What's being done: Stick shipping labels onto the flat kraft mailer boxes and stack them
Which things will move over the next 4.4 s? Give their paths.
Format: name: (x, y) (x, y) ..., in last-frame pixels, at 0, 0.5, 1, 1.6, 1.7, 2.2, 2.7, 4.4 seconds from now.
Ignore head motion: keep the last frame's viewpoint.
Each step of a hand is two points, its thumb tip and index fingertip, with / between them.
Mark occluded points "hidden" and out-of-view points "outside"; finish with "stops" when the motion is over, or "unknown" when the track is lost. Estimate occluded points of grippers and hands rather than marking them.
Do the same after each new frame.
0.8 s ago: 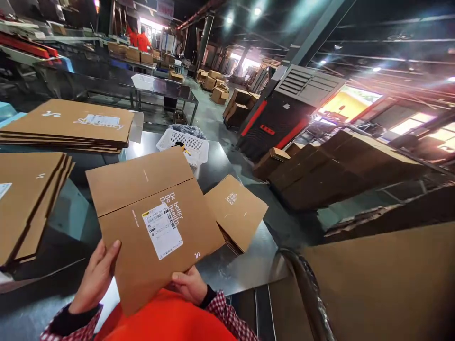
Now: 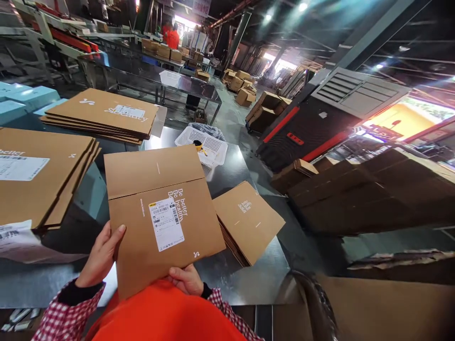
flat kraft mailer box with shipping label: (161, 216) (161, 218) (161, 219) (162, 219) (160, 220) (178, 219) (170, 227) (169, 225)
long white printed label slip: (25, 242) (25, 242) (25, 242) (25, 242) (25, 242) (25, 242) (39, 280) (21, 304)
left hand: (125, 225)/(124, 212) (124, 226)/(123, 213) (125, 227)/(124, 214) (125, 227)/(125, 215) (125, 226)/(126, 216) (1, 263)/outside (10, 287)/(17, 269) outside/(7, 276)
right hand: (171, 272)/(166, 256) (171, 273)/(164, 255) (170, 274)/(164, 263) (170, 275)/(164, 263) (170, 273)/(164, 262) (179, 252)/(179, 248) (173, 254)/(174, 251) (171, 256)/(173, 251)

